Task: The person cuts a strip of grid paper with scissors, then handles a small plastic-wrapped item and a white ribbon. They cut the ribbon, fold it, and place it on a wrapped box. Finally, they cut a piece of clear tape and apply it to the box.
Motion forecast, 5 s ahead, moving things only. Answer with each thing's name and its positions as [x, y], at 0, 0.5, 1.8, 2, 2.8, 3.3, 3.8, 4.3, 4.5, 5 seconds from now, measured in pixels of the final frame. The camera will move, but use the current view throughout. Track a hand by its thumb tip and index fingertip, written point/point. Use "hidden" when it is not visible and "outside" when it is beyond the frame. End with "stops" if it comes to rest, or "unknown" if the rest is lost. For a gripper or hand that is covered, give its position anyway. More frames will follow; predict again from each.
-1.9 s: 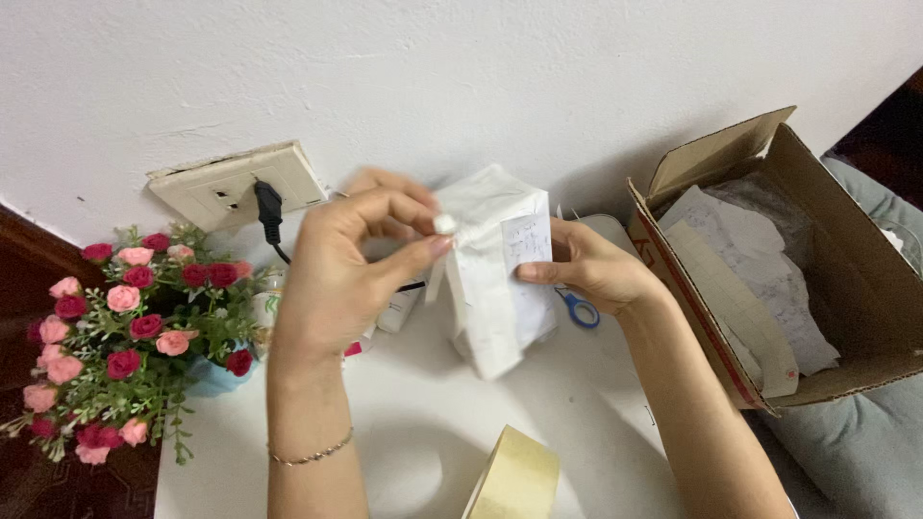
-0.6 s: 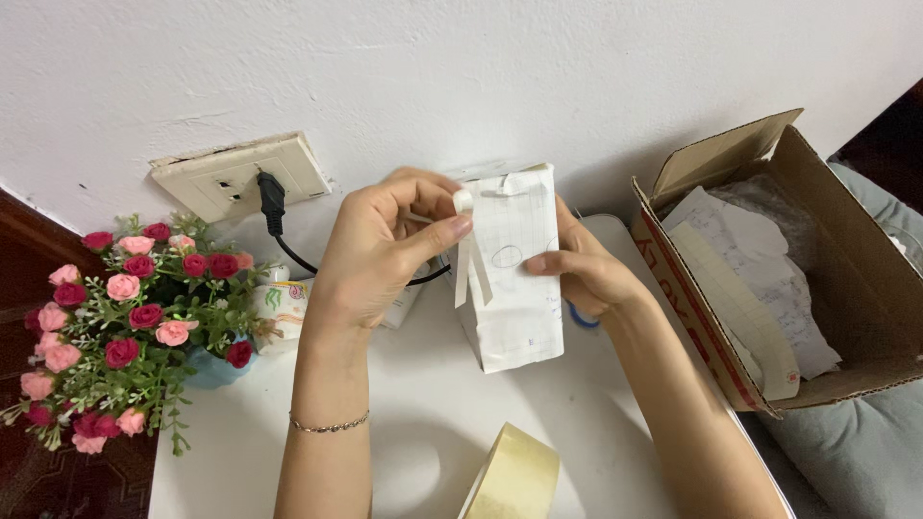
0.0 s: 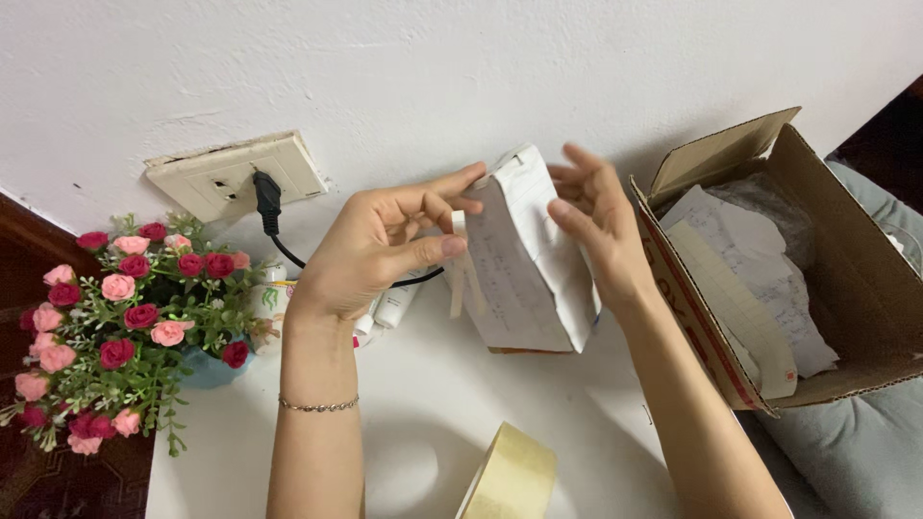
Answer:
paper-wrapped box: [529, 254] [510, 252] [500, 263] [499, 264] [496, 251] stops
white ribbon: [460, 259] [448, 241] [501, 262] [499, 261] [480, 239] [486, 246] [500, 247] [525, 219] [540, 221] [507, 249]
left hand: [462, 248]/[454, 245] [443, 225]/[434, 224] [506, 244]/[496, 244] [507, 237]/[494, 235] [481, 213]/[471, 201] [490, 225]/[475, 212] [504, 223]/[488, 198] [510, 218]/[513, 211] [530, 225]/[523, 210] [515, 224]/[514, 221]
right hand: [550, 228]/[564, 158] [529, 262]/[536, 165] [517, 245]/[521, 177] [515, 241]/[523, 177] [503, 248]/[538, 169] [524, 236]/[555, 168] [505, 257]/[514, 250] [547, 227]/[547, 223] [547, 230]/[542, 221] [523, 248]/[538, 223]

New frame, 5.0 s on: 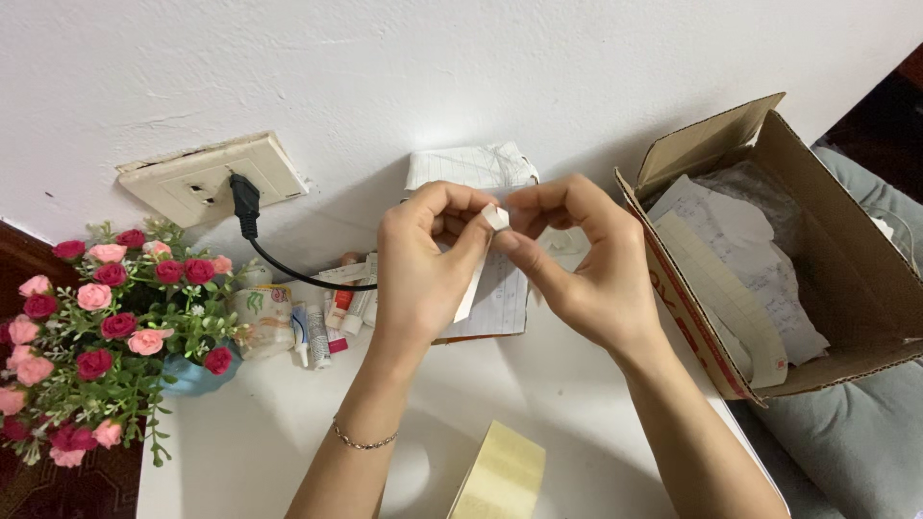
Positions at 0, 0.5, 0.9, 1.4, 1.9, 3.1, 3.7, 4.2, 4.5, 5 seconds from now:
white ribbon: [487, 241] [509, 258] [508, 253] [496, 252] [494, 253] [500, 219] [504, 244] [516, 243] [518, 215] [508, 255]
left hand: [495, 214]/[494, 211] [512, 235]/[508, 242] [511, 224]/[507, 225] [502, 215]/[501, 210] [500, 220]/[504, 213] [504, 210]/[498, 209] [508, 224]/[505, 216] [513, 211]/[514, 206] [511, 210]/[513, 211] [516, 232]/[513, 226]
right hand: [502, 239]/[517, 212] [523, 208]/[523, 224] [528, 207]/[523, 211] [507, 230]/[499, 216] [512, 233]/[506, 222] [519, 220]/[512, 212] [523, 204]/[518, 231] [525, 205]/[517, 216] [522, 206]/[520, 215] [521, 217]/[530, 221]

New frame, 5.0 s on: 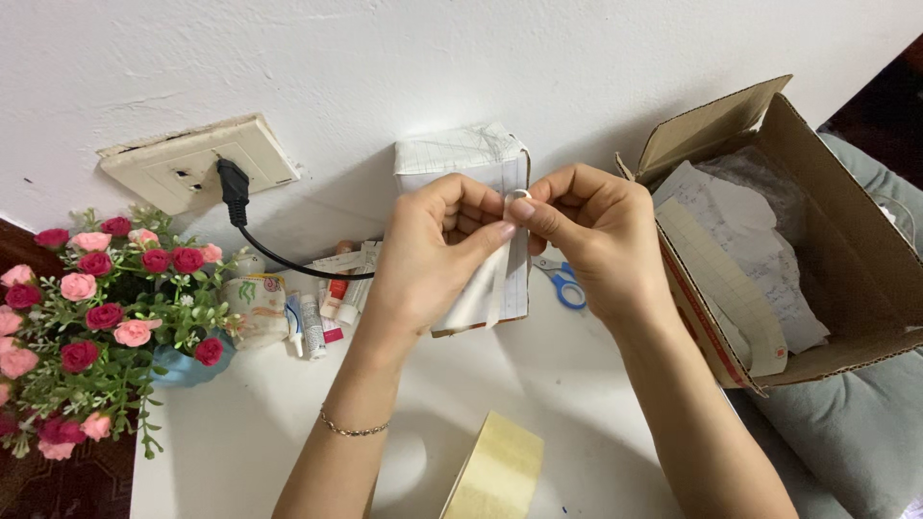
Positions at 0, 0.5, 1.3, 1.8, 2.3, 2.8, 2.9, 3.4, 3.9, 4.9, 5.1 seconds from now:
white ribbon: [505, 245] [522, 238] [509, 157] [513, 196] [515, 193] [509, 225] [512, 233] [506, 196] [531, 196] [512, 226] [510, 226]
left hand: [513, 221]/[510, 214] [512, 229]/[510, 227] [490, 184]/[489, 183] [508, 197]/[507, 195] [512, 202]/[514, 203] [503, 200]/[505, 207] [506, 202]/[510, 206] [488, 183]/[493, 192] [521, 203]/[516, 192] [503, 206]/[490, 210] [505, 208]/[496, 210]
right hand: [518, 205]/[528, 209] [515, 207]/[524, 213] [546, 192]/[527, 178] [531, 203]/[529, 205] [524, 204]/[535, 219] [528, 198]/[527, 199] [529, 197]/[526, 201] [520, 208]/[517, 204] [524, 192]/[521, 188] [514, 203]/[516, 200] [523, 194]/[516, 200]

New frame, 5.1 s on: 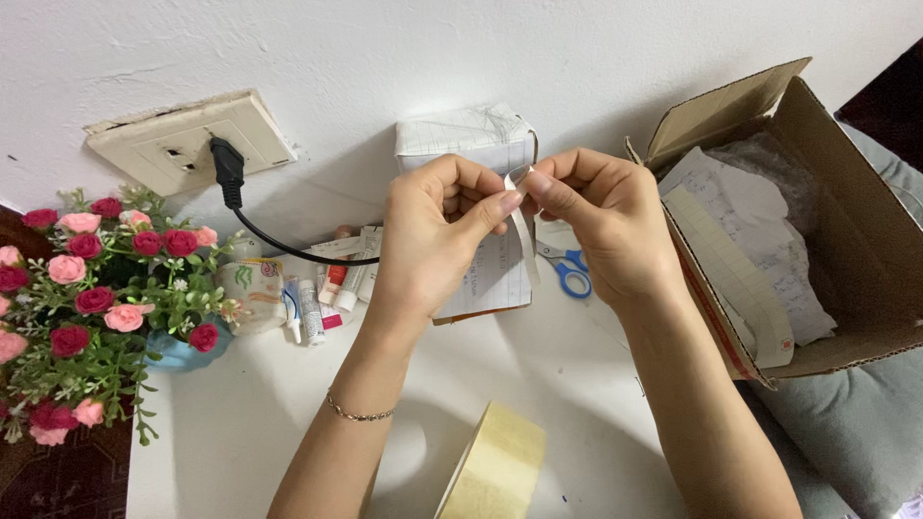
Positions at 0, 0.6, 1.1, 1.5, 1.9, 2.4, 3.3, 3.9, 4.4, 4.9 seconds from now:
white ribbon: [519, 213] [521, 213] [517, 220] [498, 200] [459, 202] [409, 184] hidden hidden hidden hidden
roll of clear tape: [493, 464] [493, 464] [493, 464] [493, 464] [483, 477] [484, 366] [488, 361] [437, 382] [405, 396] [455, 358]
left hand: [515, 194]/[506, 196] [515, 194]/[509, 192] [512, 194]/[511, 195] [496, 178]/[490, 182] [455, 171]/[449, 169] [400, 171]/[394, 169] [482, 350]/[463, 323] [364, 386]/[370, 367] [262, 396]/[316, 378] [375, 391]/[391, 339]
right hand: [534, 180]/[527, 186] [543, 169]/[518, 189] [523, 183]/[519, 187] [546, 161]/[534, 174] [541, 496]/[467, 426] [527, 387]/[481, 310] [531, 378]/[475, 302] [498, 402]/[430, 345] [516, 378]/[431, 352] [509, 325]/[455, 322]

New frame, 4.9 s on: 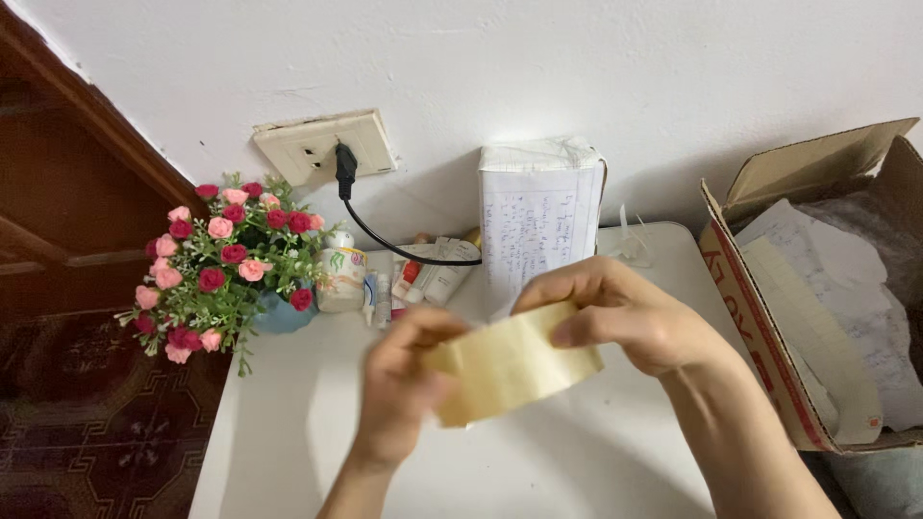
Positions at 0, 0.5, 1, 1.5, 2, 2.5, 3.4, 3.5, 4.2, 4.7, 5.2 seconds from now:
white ribbon: hidden [480, 335] [472, 427] [479, 401] [478, 402] [481, 400] hidden hidden hidden hidden hidden
roll of clear tape: [513, 365] [509, 385] [430, 366] [487, 336] [487, 332] [495, 337] [536, 396] stops
left hand: [440, 381]/[459, 343] [411, 409]/[459, 392] [333, 349]/[374, 326] [475, 367]/[430, 268] [493, 368]/[434, 272] [461, 353]/[438, 277] [511, 409]/[498, 390] [508, 409]/[495, 390] [499, 399]/[496, 384] [503, 400]/[494, 387] [508, 391]/[495, 390]
right hand: [567, 345]/[518, 337] [587, 358]/[519, 341] [532, 359]/[481, 350] [536, 344]/[494, 324] [541, 344]/[498, 320] [521, 369]/[486, 319] [545, 423]/[512, 386] [545, 423]/[512, 383] [542, 423]/[514, 389] stops

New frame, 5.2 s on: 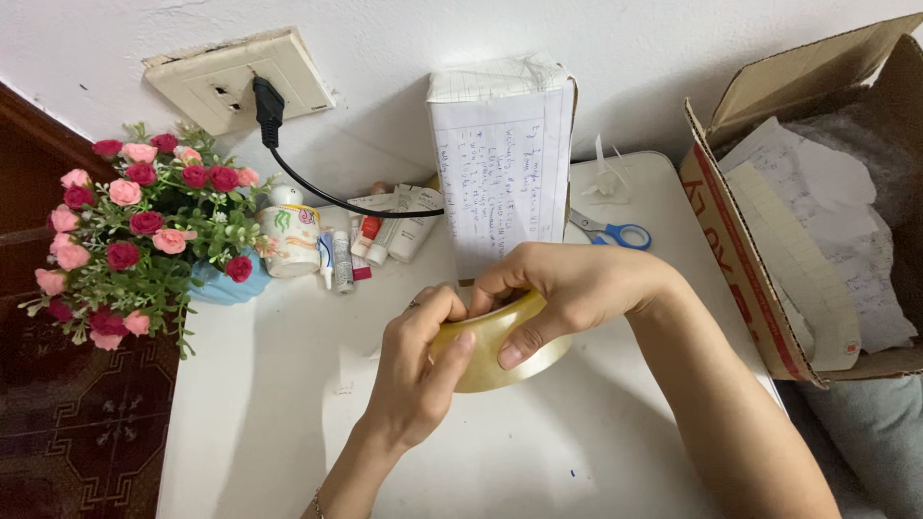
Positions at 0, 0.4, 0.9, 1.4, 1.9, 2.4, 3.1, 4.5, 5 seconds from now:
roll of clear tape: [498, 343] [495, 347] [496, 344] [498, 341] [496, 337] [506, 329] [523, 362] stops
left hand: [466, 338]/[454, 337] [443, 340]/[444, 336] [451, 344]/[446, 342] [469, 348]/[457, 335] [448, 357]/[458, 327] [463, 327]/[470, 312] [481, 341]/[482, 337] [497, 345]/[492, 338] [506, 363]/[511, 329]
right hand: [506, 371]/[480, 337] [500, 374]/[482, 345] [503, 373]/[479, 343] [506, 368]/[482, 337] [503, 363]/[478, 331] [506, 334]/[476, 315] [519, 335]/[492, 334] [527, 311]/[503, 323] [524, 314]/[500, 326]

